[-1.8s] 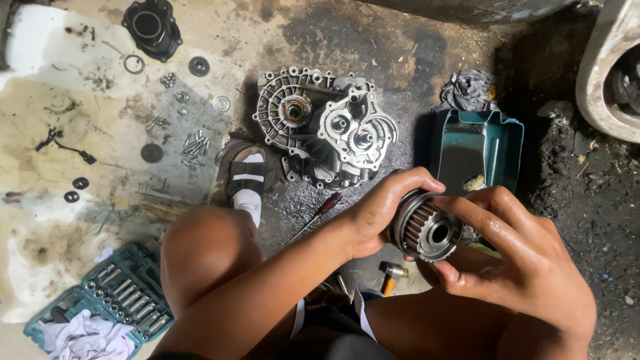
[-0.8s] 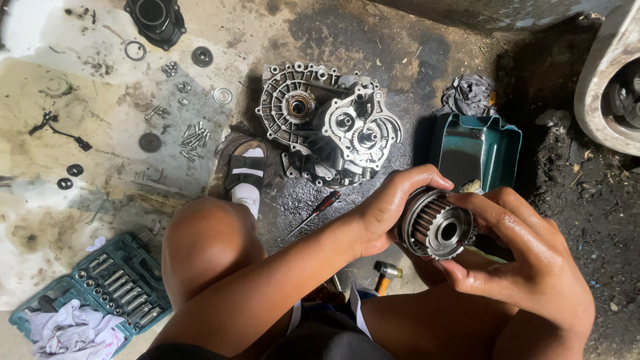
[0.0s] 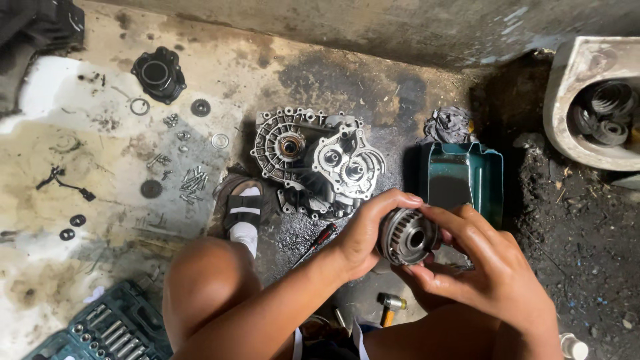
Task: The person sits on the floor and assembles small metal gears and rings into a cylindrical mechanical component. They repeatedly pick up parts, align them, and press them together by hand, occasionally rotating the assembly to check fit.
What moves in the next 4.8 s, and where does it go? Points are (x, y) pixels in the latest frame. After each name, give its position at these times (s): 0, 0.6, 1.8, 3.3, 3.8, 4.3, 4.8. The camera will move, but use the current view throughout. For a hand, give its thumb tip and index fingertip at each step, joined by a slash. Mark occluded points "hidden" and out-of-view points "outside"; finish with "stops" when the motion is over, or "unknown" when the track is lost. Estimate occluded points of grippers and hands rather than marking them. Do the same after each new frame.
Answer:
gear with dark synchronizer sleeve: (402, 235) (382, 225) (307, 163) (254, 211) (345, 188) (363, 236) (385, 245)
splined silver synchronizer hub: (413, 238) (384, 232) (313, 158) (259, 210) (354, 190) (375, 238) (403, 250)
left hand: (407, 197)/(427, 211) (381, 211)/(414, 216) (269, 125)/(316, 138) (219, 187)/(266, 170) (331, 159)/(373, 153) (360, 192)/(393, 205) (386, 198)/(413, 216)
right hand: (413, 270)/(427, 207) (485, 212)/(464, 183) (402, 200)/(394, 199) (331, 243)/(332, 245) (427, 189)/(424, 174) (417, 246)/(405, 199) (421, 219)/(424, 201)

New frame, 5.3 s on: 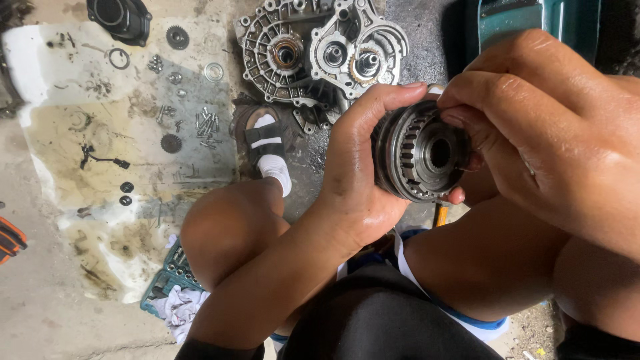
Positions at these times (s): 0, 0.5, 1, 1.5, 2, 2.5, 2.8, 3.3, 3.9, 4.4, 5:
gear with dark synchronizer sleeve: (413, 152) (414, 153) (416, 150) (412, 153) (400, 149) (400, 148) (404, 130) (418, 109) (437, 98) (426, 101) (416, 102)
splined silver synchronizer hub: (437, 153) (438, 154) (439, 152) (428, 154) (409, 153) (411, 153) (424, 126) (440, 102) (461, 95) (444, 100) (433, 102)
left hand: (410, 83)/(455, 104) (408, 82)/(458, 117) (406, 81)/(451, 105) (403, 92)/(458, 120) (381, 94)/(444, 119) (383, 94)/(442, 118) (396, 84)/(442, 90) (413, 60)/(450, 57) (430, 46)/(461, 51) (414, 51)/(432, 53) (395, 59)/(425, 63)
right hand: (449, 107)/(453, 85) (443, 115)/(449, 92) (457, 121)/(451, 95) (500, 82)/(476, 64) (476, 83)/(467, 64) (472, 91)/(463, 75) (476, 86)/(468, 67) (429, 160)/(445, 52) (434, 145)/(463, 37) (423, 152)/(451, 45) (413, 155)/(444, 48)

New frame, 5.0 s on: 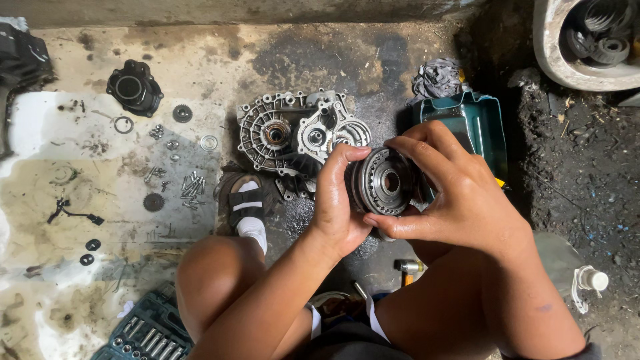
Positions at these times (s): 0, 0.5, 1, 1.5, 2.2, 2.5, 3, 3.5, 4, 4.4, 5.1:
gear with dark synchronizer sleeve: (376, 181) (365, 180) (341, 163) (318, 158) (304, 169) (301, 142) (326, 166) (331, 171) (327, 173) (306, 168) (307, 172)
splined silver synchronizer hub: (389, 182) (380, 182) (355, 167) (334, 168) (306, 170) (300, 147) (332, 166) (338, 173) (334, 175) (313, 169) (314, 174)
thin wire spring ring: hidden hidden hidden hidden hidden hidden (415, 164) (392, 178) (389, 179) (382, 194) (393, 195)
left hand: (359, 149)/(382, 153) (349, 148)/(372, 152) (343, 142)/(355, 135) (336, 161)/(325, 138) (280, 139)/(328, 141) (294, 114)/(335, 122) (309, 131)/(354, 135) (316, 144)/(347, 143) (309, 143)/(339, 138) (280, 152)/(324, 136) (278, 161)/(323, 138)
right hand: (375, 223)/(394, 144) (370, 229)/(385, 142) (401, 116)/(371, 135) (324, 144)/(322, 168) (369, 139)/(360, 129) (357, 112)/(337, 111) (379, 141)/(375, 137) (363, 158)/(354, 141) (367, 154)/(362, 139) (355, 177)/(352, 163) (365, 174)/(364, 161)

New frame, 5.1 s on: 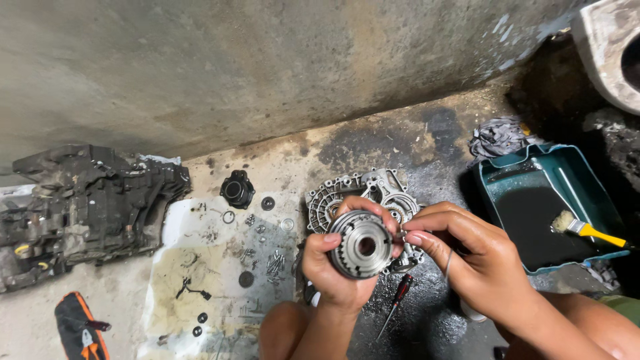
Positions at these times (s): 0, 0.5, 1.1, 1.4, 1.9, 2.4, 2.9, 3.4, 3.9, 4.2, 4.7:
gear with dark synchronizer sleeve: (358, 244) (352, 258) (351, 254) (352, 253) (359, 244) (372, 239) (383, 241) (389, 244) stops
splined silver synchronizer hub: (365, 246) (355, 271) (355, 263) (356, 260) (362, 248) (377, 239) (393, 242) (400, 244) stops
thin wire spring ring: (449, 262) (466, 270) (461, 272) (458, 274) (443, 277) (441, 271) (453, 269) hidden hidden hidden hidden
small metal synchronizer key: (402, 235) (410, 238) (404, 243) (403, 245) (394, 248) (402, 239) (415, 237) (422, 245) stops
left hand: (332, 236)/(370, 213) (318, 257)/(370, 237) (318, 249)/(367, 227) (320, 247)/(367, 226) (327, 230)/(372, 214) (343, 226)/(385, 208) (361, 228)/(395, 216) (369, 225)/(402, 215) (369, 223)/(404, 212) stops
right hand: (416, 243)/(413, 230) (426, 243)/(417, 233) (420, 247)/(413, 237) (417, 250)/(410, 239) (409, 260)/(408, 244) (412, 250)/(412, 236) (425, 254)/(424, 239) (433, 255)/(433, 240) (434, 250)/(435, 236) (433, 246)/(437, 232) (437, 254)/(437, 237)

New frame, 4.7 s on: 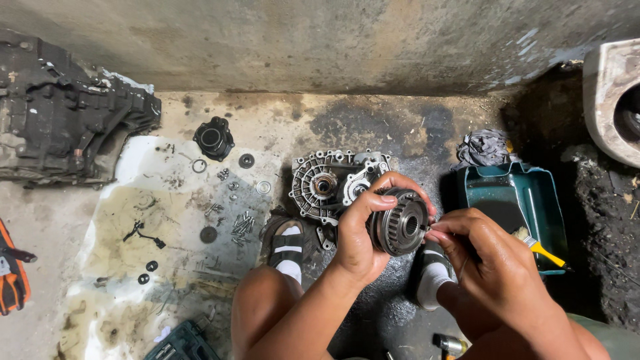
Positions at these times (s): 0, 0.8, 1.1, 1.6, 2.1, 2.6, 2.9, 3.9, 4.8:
thin wire spring ring: hidden hidden hidden hidden hidden hidden (482, 263) hidden (519, 285)
small metal synchronizer key: (425, 230) hidden hidden hidden (424, 223) (428, 224) hidden hidden (445, 253)
left hand: (384, 199)/(416, 196) (384, 199)/(417, 197) (382, 194)/(420, 195) (379, 193)/(412, 190) (372, 193)/(407, 190) (370, 190)/(406, 191) (369, 190)/(405, 191) (380, 192)/(416, 200) (372, 188)/(413, 202)
right hand: (436, 243)/(442, 227) (433, 247)/(441, 231) (442, 246)/(446, 227) (431, 243)/(437, 224) (427, 239)/(434, 221) (434, 238)/(440, 223) (452, 231)/(456, 215) (459, 258)/(432, 230) (459, 251)/(449, 244)

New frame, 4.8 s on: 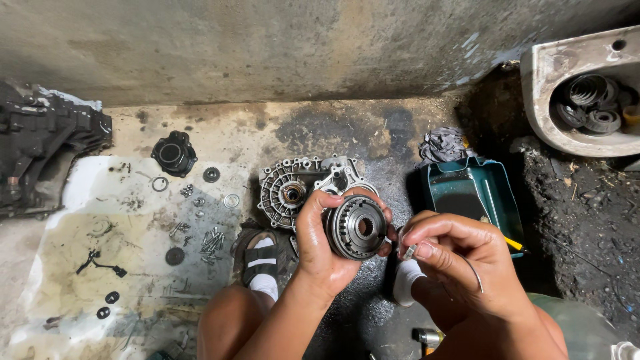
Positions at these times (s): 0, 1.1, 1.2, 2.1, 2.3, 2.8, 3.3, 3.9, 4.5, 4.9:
gear with dark synchronizer sleeve: (355, 228) (354, 229) (354, 229) (366, 228) (367, 230) (372, 232) (369, 230) (372, 225) (372, 233) (371, 232)
splined silver synchronizer hub: (364, 227) (362, 229) (363, 230) (375, 228) (377, 230) (383, 233) (380, 233) (409, 217) (420, 213) (416, 212)
thin wire spring ring: (476, 276) (475, 275) (482, 271) (477, 255) (479, 251) (483, 254) (414, 290) (455, 261) (492, 234) (467, 246)
small metal synchronizer key: (409, 252) (404, 260) (410, 250) (406, 234) (406, 231) (406, 249) hidden hidden hidden hidden
left hand: (334, 196)/(375, 206) (331, 197)/(373, 206) (332, 197)/(373, 206) (342, 201)/(385, 203) (346, 202)/(389, 206) (350, 205)/(394, 207) (352, 204)/(389, 209) (357, 198)/(393, 203) (358, 209)/(398, 202) (354, 209)/(390, 198)
right hand: (421, 249)/(412, 244) (417, 253)/(408, 249) (422, 246)/(413, 242) (431, 224)/(422, 222) (431, 227)/(420, 226) (430, 214)/(407, 219) (376, 272)/(382, 234) (420, 246)/(422, 227) (451, 197)/(437, 224) (429, 212)/(425, 210)

